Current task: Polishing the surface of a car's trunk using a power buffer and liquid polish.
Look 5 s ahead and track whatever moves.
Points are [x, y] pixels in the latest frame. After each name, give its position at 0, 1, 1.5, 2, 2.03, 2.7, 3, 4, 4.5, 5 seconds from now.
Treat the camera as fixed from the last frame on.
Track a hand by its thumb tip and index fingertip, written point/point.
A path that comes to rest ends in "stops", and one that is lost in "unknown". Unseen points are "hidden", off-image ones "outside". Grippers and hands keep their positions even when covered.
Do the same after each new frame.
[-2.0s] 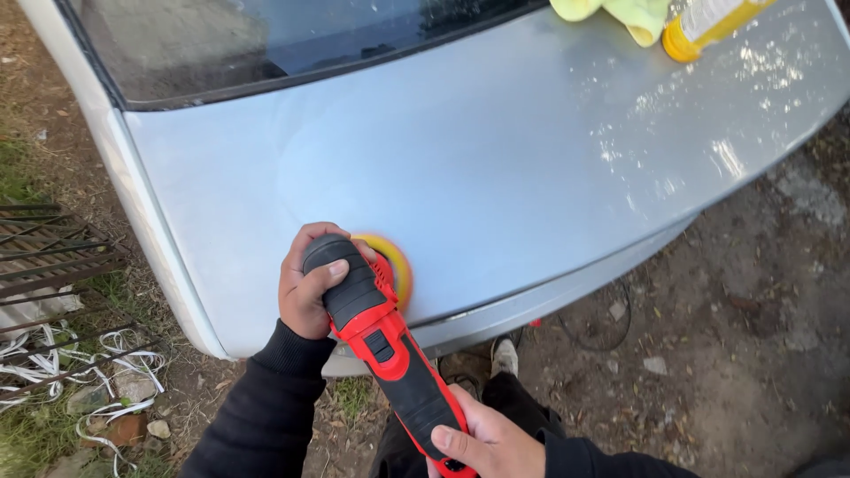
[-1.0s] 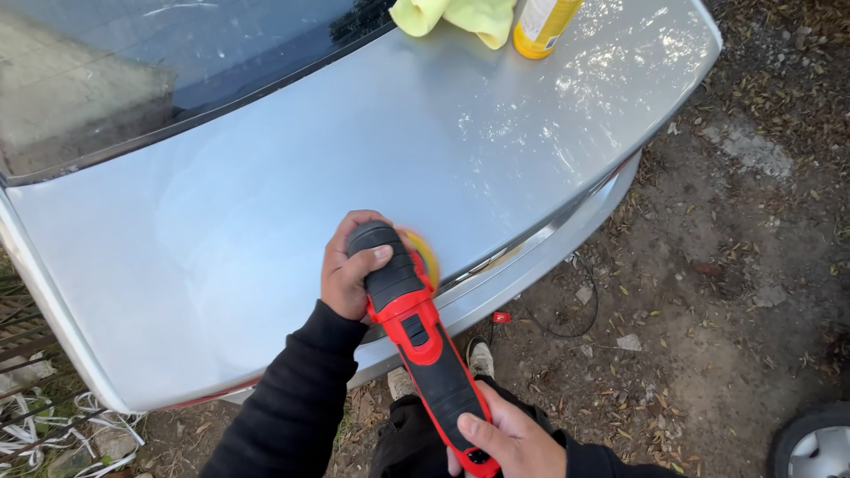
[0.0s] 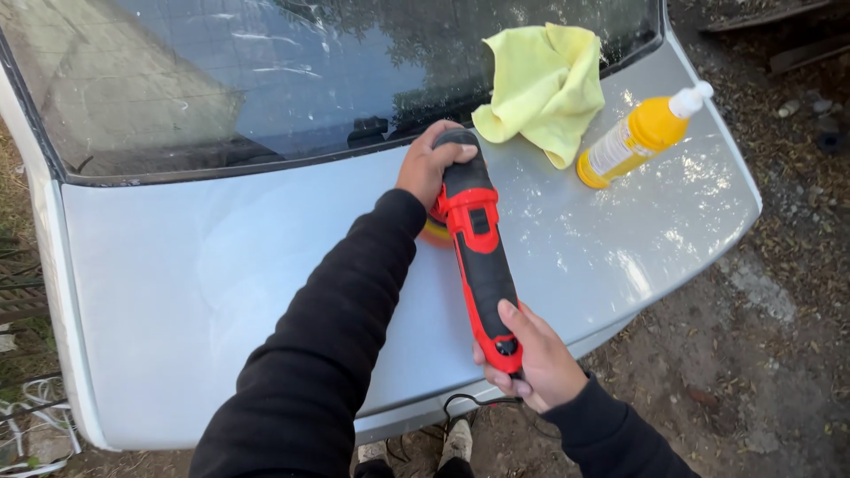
red and black power buffer: [478, 239] [468, 372] [455, 381] [413, 259] [410, 253] [371, 268] [403, 362] [348, 281] [294, 227] [309, 400]
left hand: [468, 151]/[468, 137] [436, 289]/[434, 268] [424, 303]/[425, 281] [403, 171]/[407, 159] [402, 164]/[406, 151] [345, 186]/[347, 171] [359, 284]/[360, 262] [321, 193]/[328, 178] [267, 139]/[275, 128] [259, 321]/[268, 297]
right hand: [508, 302]/[485, 319] [511, 448]/[488, 427] [496, 465]/[483, 431] [438, 330]/[415, 344] [436, 321]/[414, 340] [411, 335]/[394, 353] [454, 432]/[436, 422] [381, 351]/[364, 361] [329, 291]/[320, 325] [367, 469]/[356, 472]

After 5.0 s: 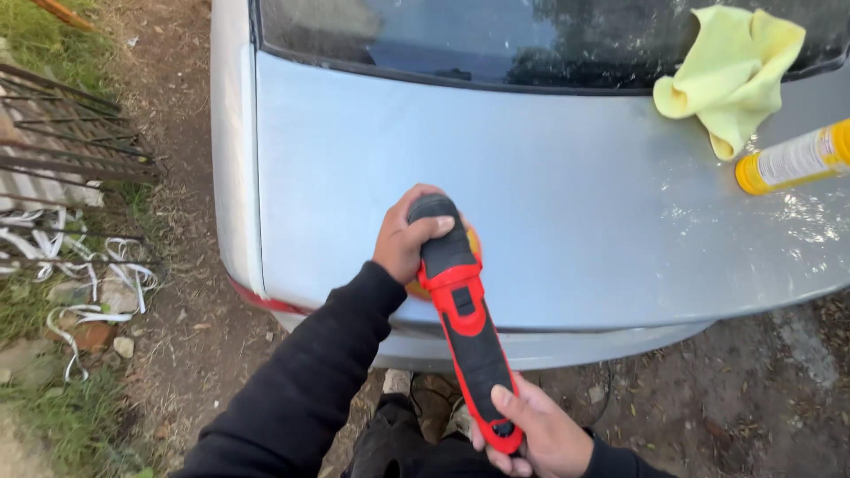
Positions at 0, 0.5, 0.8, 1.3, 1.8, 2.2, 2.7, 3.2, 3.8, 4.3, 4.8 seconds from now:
red and black power buffer: [464, 311] [445, 334] [453, 261] [461, 163] [574, 171] [641, 178] [494, 170] [429, 206] [586, 234] [638, 277] [471, 273]
left hand: [445, 224]/[450, 208] [431, 250]/[438, 231] [443, 168]/[451, 152] [455, 75]/[466, 69] [575, 84]/[583, 77] [652, 98]/[656, 91] [500, 85]/[510, 78] [407, 118]/[420, 107] [585, 149]/[590, 137] [661, 186]/[664, 177] [475, 182]/[486, 170]
right hand: [504, 387]/[477, 391] [475, 418]/[451, 390] [477, 335]/[451, 335] [484, 225]/[461, 242] [598, 230]/[563, 240] [655, 236]/[616, 254] [510, 231]/[485, 249] [461, 266]/[443, 275] [607, 305]/[572, 304] [642, 344]/[598, 352] [489, 349]/[462, 333]

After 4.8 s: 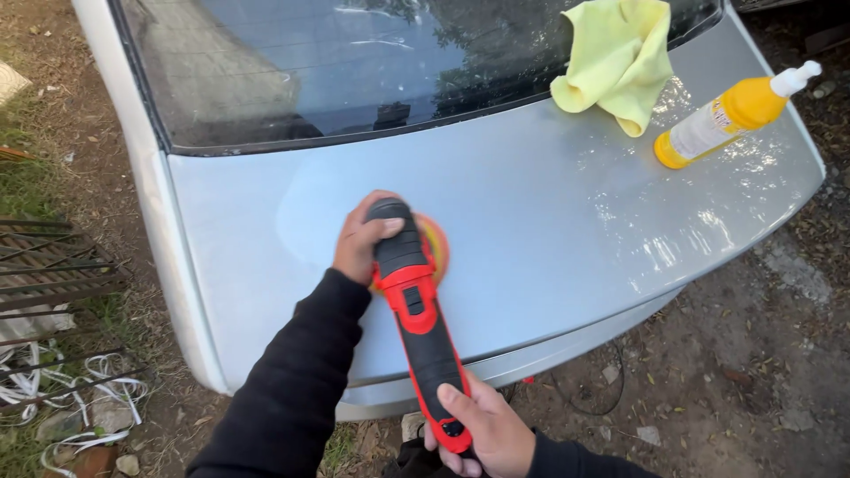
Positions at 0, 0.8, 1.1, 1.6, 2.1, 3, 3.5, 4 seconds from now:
red and black power buffer: [416, 312] [498, 329] [577, 325] [531, 337] [379, 387] [477, 398] [594, 363] [556, 338]
left hand: [395, 225]/[406, 208] [469, 249]/[472, 228] [560, 241]/[558, 223] [527, 250]/[529, 235] [352, 300]/[366, 277] [463, 311]/[471, 288] [589, 277]/[589, 260] [545, 254]/[543, 239]
right hand: [451, 383]/[426, 372] [543, 403]/[512, 402] [615, 398]/[575, 387] [558, 415]/[525, 412] [417, 468]/[395, 452] outside/[474, 462] [622, 446]/[580, 420] [588, 409]/[558, 405]

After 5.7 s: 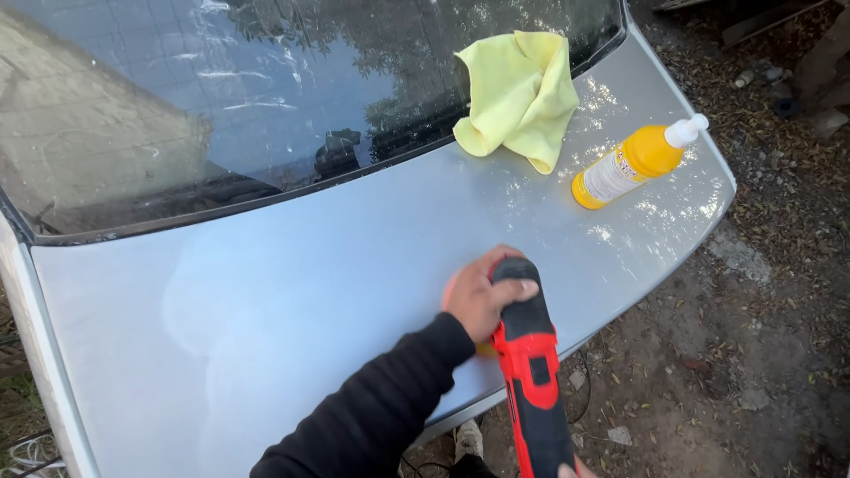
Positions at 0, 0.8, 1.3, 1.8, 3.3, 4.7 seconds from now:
red and black power buffer: [534, 372] [445, 260] [473, 391] [416, 353] [374, 472] [289, 430]
left hand: [527, 284]/[526, 269] [422, 171]/[425, 159] [448, 323]/[447, 302] [381, 271]/[387, 251] [305, 420]/[310, 387] [237, 345]/[249, 317]
right hand: [564, 453]/[542, 420] [484, 324]/[462, 349] unknown

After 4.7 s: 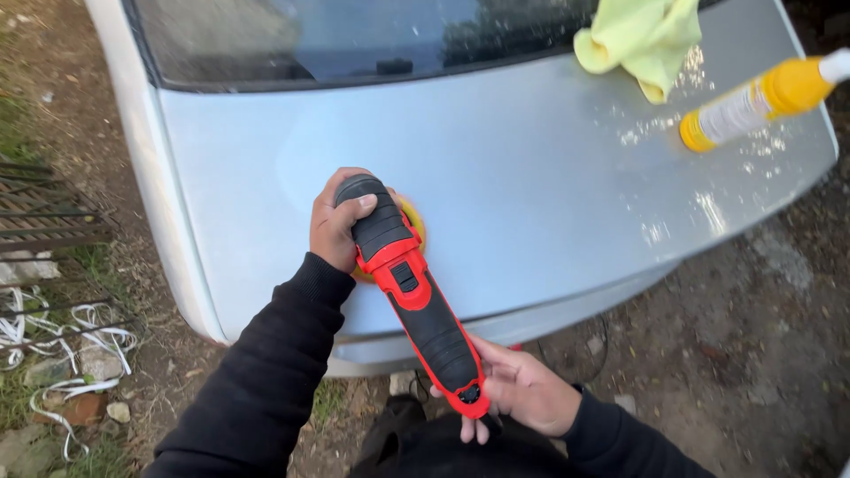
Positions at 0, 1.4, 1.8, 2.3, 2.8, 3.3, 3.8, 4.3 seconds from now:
red and black power buffer: [406, 284] [637, 267] [539, 270] [415, 285] [434, 258] [570, 218] [529, 180] [371, 192]
left hand: [367, 201]/[374, 181] [641, 182]/[630, 170] [527, 181]/[524, 167] [378, 201]/[383, 184] [403, 173]/[412, 153] [564, 124]/[564, 113] [509, 89]/[505, 81] [321, 109]/[331, 98]
right hand: [482, 381]/[448, 325] [673, 335]/[640, 303] [575, 340]/[556, 303] [463, 356]/[447, 317] [483, 335]/[459, 300] [601, 288]/[575, 265] [579, 241]/[544, 225] [428, 246]/[401, 227]

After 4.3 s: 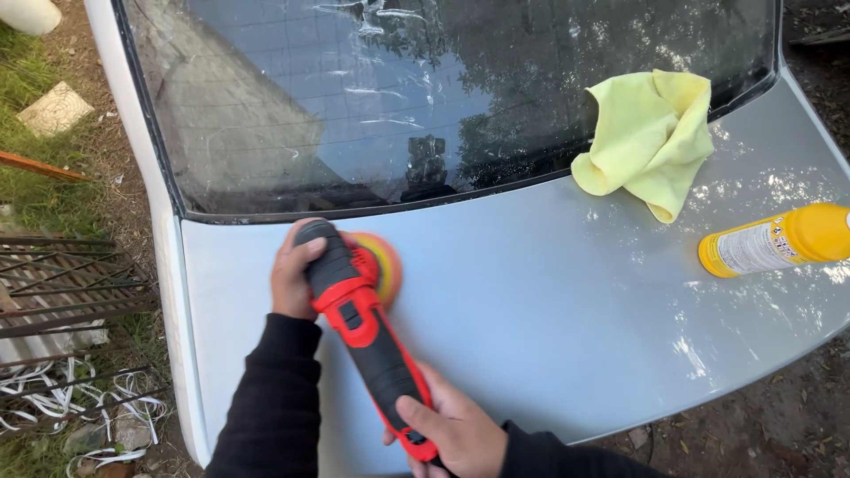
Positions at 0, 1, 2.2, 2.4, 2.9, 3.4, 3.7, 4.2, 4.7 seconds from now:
red and black power buffer: [359, 327] [546, 262] [634, 475] [591, 449] [542, 320] [510, 309] [545, 404] [557, 469] [445, 367]
left hand: [317, 243]/[331, 226] [530, 173]/[536, 160] [642, 395]/[631, 372] [596, 364]/[593, 346] [540, 224]/[544, 216] [498, 213]/[501, 206] [526, 315]/[525, 300] [501, 419]/[498, 396] [429, 274]/[437, 260]
right hand: [408, 399]/[390, 360] [587, 337]/[551, 316] outside outside [571, 403]/[530, 388] [551, 384]/[515, 384] outside/[555, 457] outside [475, 456]/[453, 425]

